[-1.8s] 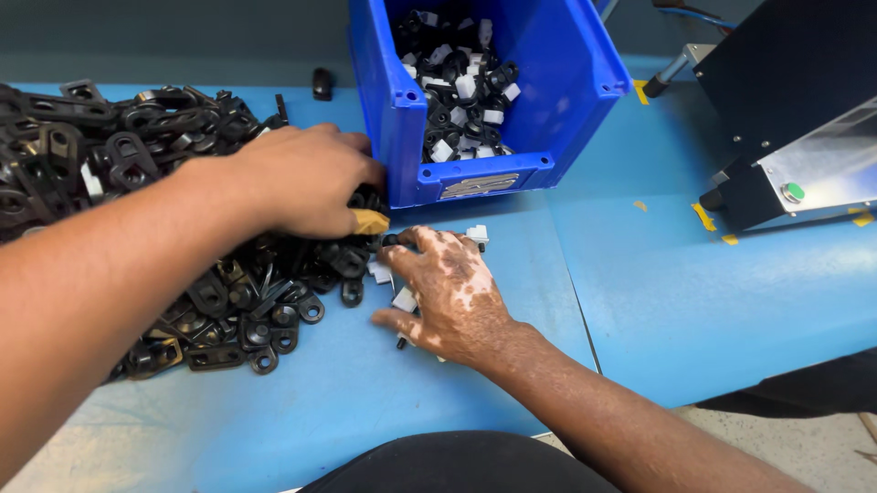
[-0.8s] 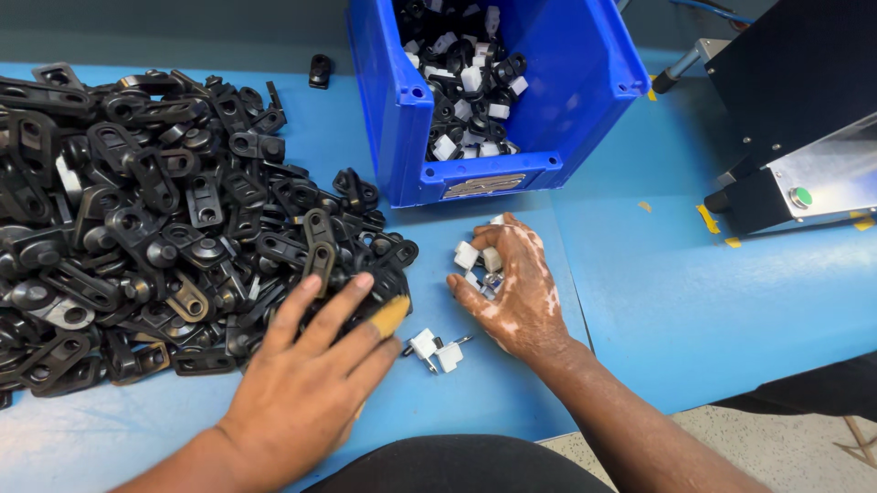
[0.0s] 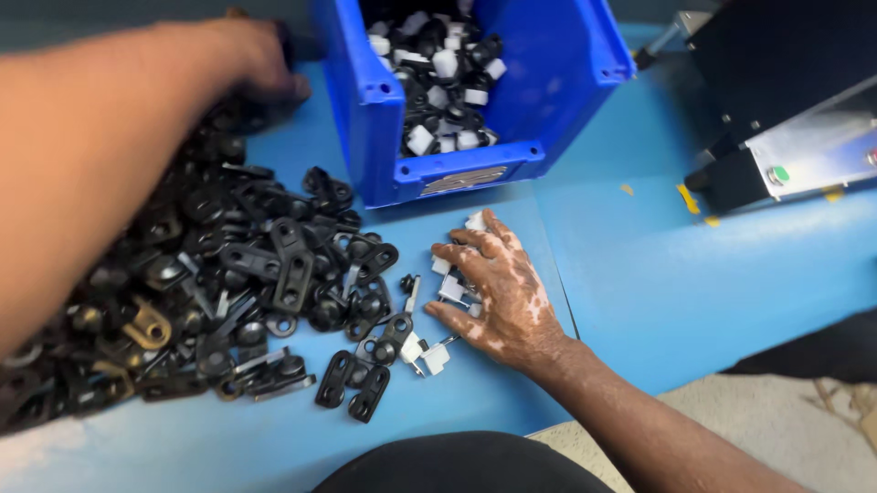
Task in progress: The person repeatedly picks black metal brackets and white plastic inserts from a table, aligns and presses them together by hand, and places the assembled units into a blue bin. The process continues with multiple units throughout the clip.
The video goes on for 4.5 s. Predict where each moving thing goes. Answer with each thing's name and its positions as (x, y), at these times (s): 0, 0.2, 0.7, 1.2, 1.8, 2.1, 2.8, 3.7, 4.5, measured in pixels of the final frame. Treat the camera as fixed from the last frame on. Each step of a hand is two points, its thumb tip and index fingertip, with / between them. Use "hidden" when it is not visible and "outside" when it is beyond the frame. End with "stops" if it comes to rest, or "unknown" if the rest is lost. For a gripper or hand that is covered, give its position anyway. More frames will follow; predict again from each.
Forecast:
left hand: (311, 89)/(289, 66) (290, 154)/(296, 112) (301, 293)/(365, 248) (305, 141)/(295, 98) (341, 238)/(340, 207) (338, 252)/(339, 206) (335, 139)/(283, 99) (351, 164)/(332, 148) (308, 344)/(334, 286)
right hand: (432, 312)/(438, 253) (433, 291)/(449, 242) (437, 309)/(438, 262) (441, 303)/(455, 234) (446, 297)/(459, 255) (448, 293)/(459, 250) (444, 293)/(456, 253) (442, 297)/(457, 255) (437, 279)/(441, 228)

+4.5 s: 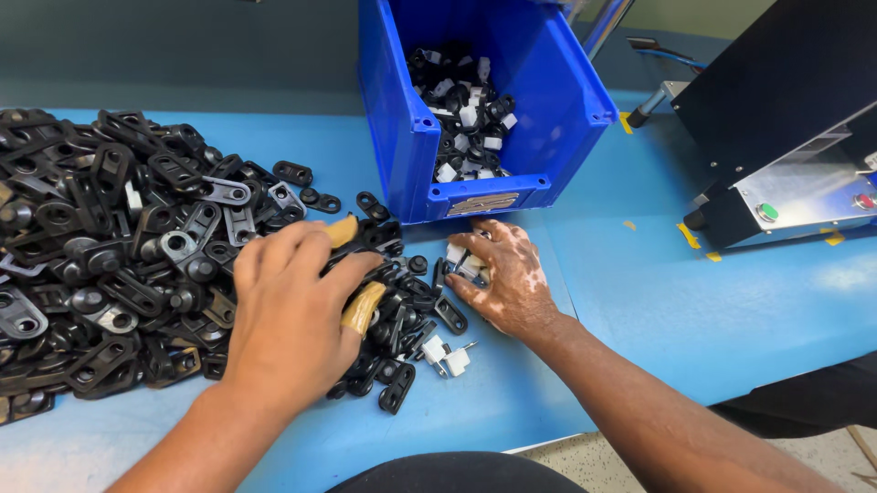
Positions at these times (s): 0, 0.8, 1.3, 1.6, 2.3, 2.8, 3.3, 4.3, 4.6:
black metal bracket: hidden hidden (221, 253) (236, 411) (400, 421) (509, 374) (355, 343) (486, 295) (600, 253)
white plastic insert: hidden hidden (474, 354) (474, 354) (526, 377) (529, 342) (387, 325) (535, 242) (686, 236)
left hand: (350, 311)/(374, 262) (350, 276)/(356, 248) (210, 266)/(223, 230) (258, 412)/(244, 371) (403, 389)/(391, 360) (482, 355)/(507, 347) (321, 335)/(367, 333) (453, 251)/(458, 228) (568, 268)/(563, 198)
right hand: (452, 282)/(456, 239) (458, 324)/(470, 255) (485, 305)/(498, 274) (490, 352)/(494, 314) (518, 401)/(501, 367) (526, 369)/(531, 320) (411, 346)/(381, 305) (513, 301)/(563, 222) (660, 283)/(714, 214)

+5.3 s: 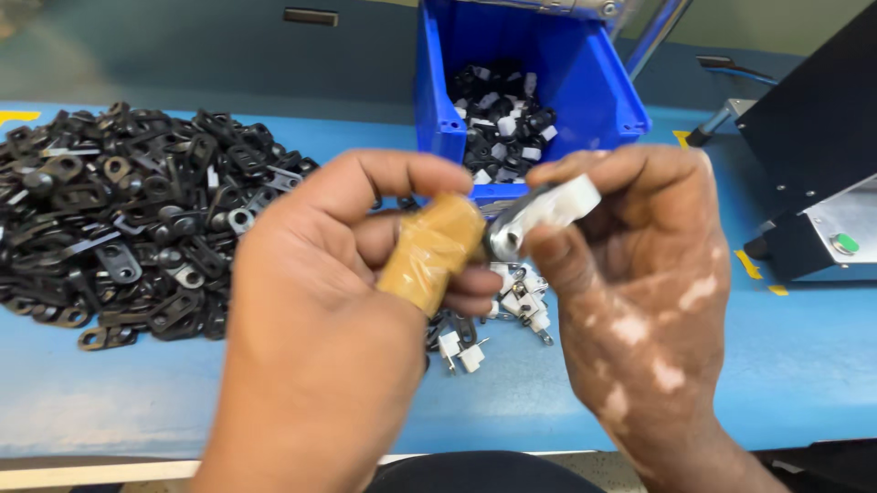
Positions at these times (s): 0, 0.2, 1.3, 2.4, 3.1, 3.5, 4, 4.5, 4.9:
black metal bracket: (513, 222) (453, 204) (410, 196) (489, 100) hidden hidden hidden hidden hidden
white plastic insert: (565, 204) (484, 191) (410, 231) (508, 108) hidden hidden hidden hidden hidden
black metal bracket: hidden hidden hidden (306, 244) (341, 266) (362, 279) (380, 276) (412, 242) (425, 210)
white plastic insert: hidden hidden hidden hidden hidden (460, 284) (465, 274) (449, 238) (465, 189)
left hand: (469, 241)/(458, 210) (412, 211)/(387, 156) (372, 170)/(382, 130) (312, 261)/(288, 231) (302, 269)/(331, 244) (331, 272)/(356, 252) (350, 276)/(378, 256) (392, 217)/(426, 255) (445, 221)/(437, 172)
right hand: (542, 240)/(591, 185) (432, 218)/(461, 166) (354, 273)/(443, 193) (556, 193)/(588, 142) (464, 268)/(484, 261) (470, 273)/(476, 257) (461, 285)/(470, 270) (455, 255)/(456, 212) (465, 210)/(470, 177)

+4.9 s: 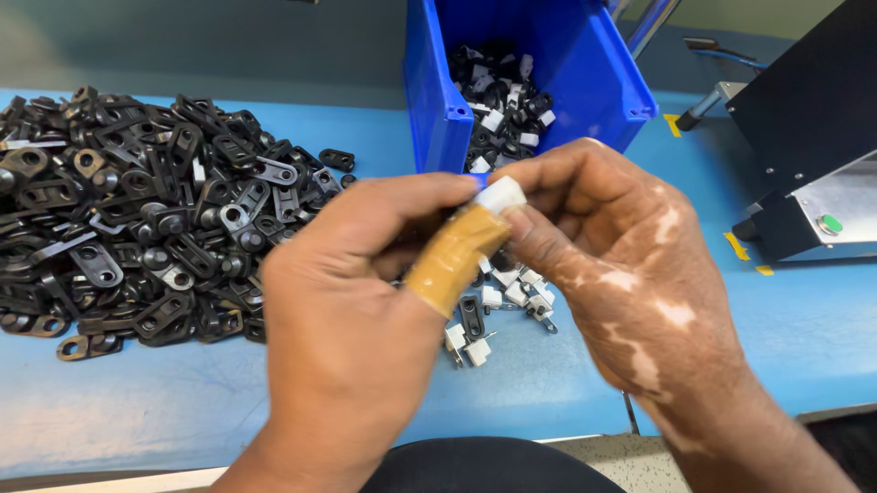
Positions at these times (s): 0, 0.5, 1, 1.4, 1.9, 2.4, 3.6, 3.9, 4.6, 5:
black metal bracket: (463, 219) (476, 258) (437, 272) (445, 223) (492, 259) (533, 244) (529, 215) (570, 234) (567, 261) (547, 190)
white plastic insert: (500, 196) (489, 212) (460, 237) (474, 226) (518, 230) (573, 230) (556, 233) (582, 264) (577, 282) (559, 198)
left hand: (486, 231)/(476, 179) (439, 220)/(462, 195) (413, 224)/(451, 236) (437, 274)/(437, 204) (472, 246)/(483, 203) (482, 267)/(483, 232) (529, 187)/(513, 131) (552, 232)/(544, 174) (517, 257)/(522, 225) (341, 321)/(358, 280)
right hand: (502, 218)/(502, 182) (489, 238)/(491, 197) (462, 259)/(461, 204) (474, 258)/(478, 218) (510, 255)/(534, 221) (546, 254)/(597, 210) (534, 257)/(581, 200) (542, 299)/(613, 226) (536, 316)/(600, 252) (562, 224)/(592, 181)

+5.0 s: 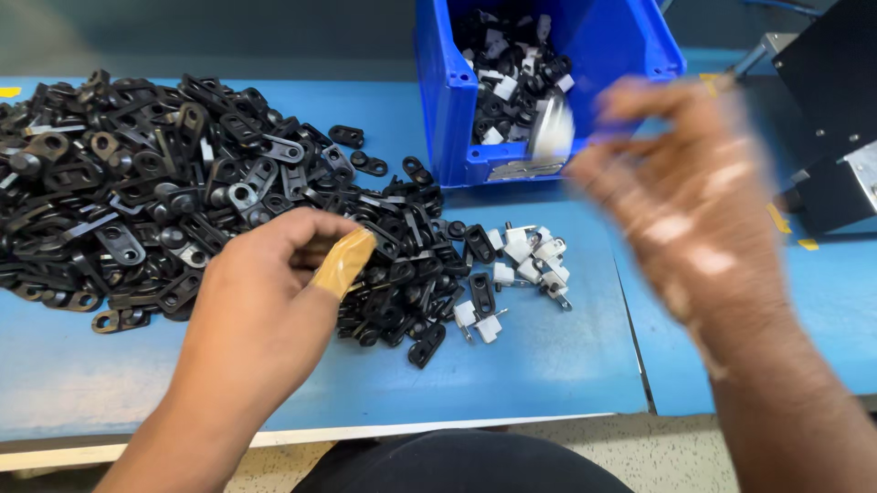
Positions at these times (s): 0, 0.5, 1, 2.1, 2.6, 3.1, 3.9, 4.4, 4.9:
black metal bracket: hidden (349, 186) (379, 234) (445, 227) (436, 210) (458, 203) (405, 203) (378, 207) (357, 207)
white plastic insert: hidden hidden (483, 215) (493, 184) (462, 203) (463, 160) (410, 145) (397, 154) (386, 176)
left hand: (336, 278)/(354, 238) (329, 206)/(338, 157) (340, 241)/(360, 213) (415, 219)/(449, 204) (401, 194)/(442, 210) (435, 206)/(440, 145) (381, 202)/(375, 107) (361, 234)/(342, 139) (335, 216)/(337, 122)
right hand: (556, 166)/(593, 115) (518, 247)/(518, 223) (482, 223)/(492, 215) (488, 205)/(494, 166) (477, 219)/(462, 176) (471, 181)/(470, 140) (415, 167)/(414, 128) (393, 196)/(407, 124) (383, 213)/(402, 133)

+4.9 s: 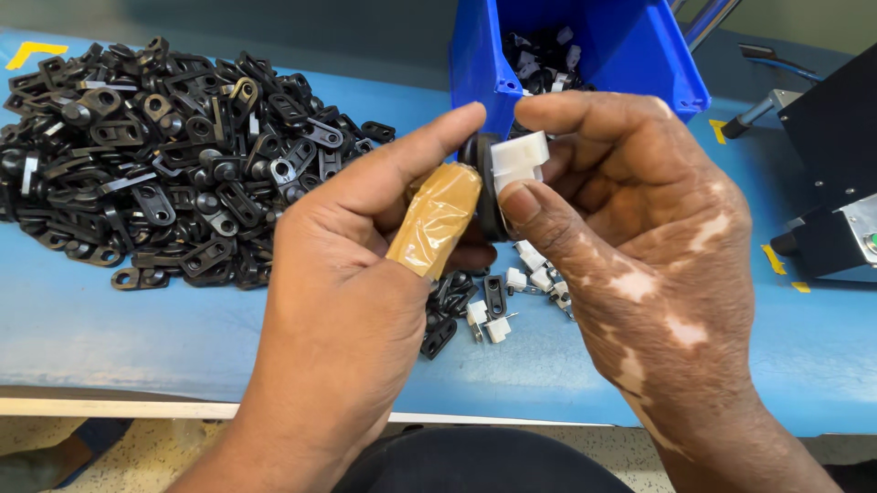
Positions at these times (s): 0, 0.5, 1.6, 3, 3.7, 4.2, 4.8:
black metal bracket: (484, 185) (418, 240) (377, 185) (319, 202) (318, 204) (325, 206) (331, 203)
white plastic insert: (518, 160) (426, 195) (417, 152) (376, 175) (374, 184) (368, 191) (369, 198)
left hand: (473, 189)/(471, 107) (395, 235)/(382, 179) (359, 153)/(355, 132) (269, 201)/(239, 156) (273, 209)/(252, 169) (281, 209)/(257, 176) (304, 191)/(262, 143)
right hand: (515, 193)/(535, 124) (437, 242)/(436, 175) (383, 199)/(394, 136) (343, 215)/(344, 169) (344, 224)/(341, 176) (336, 237)/(332, 183) (326, 224)/(335, 166)

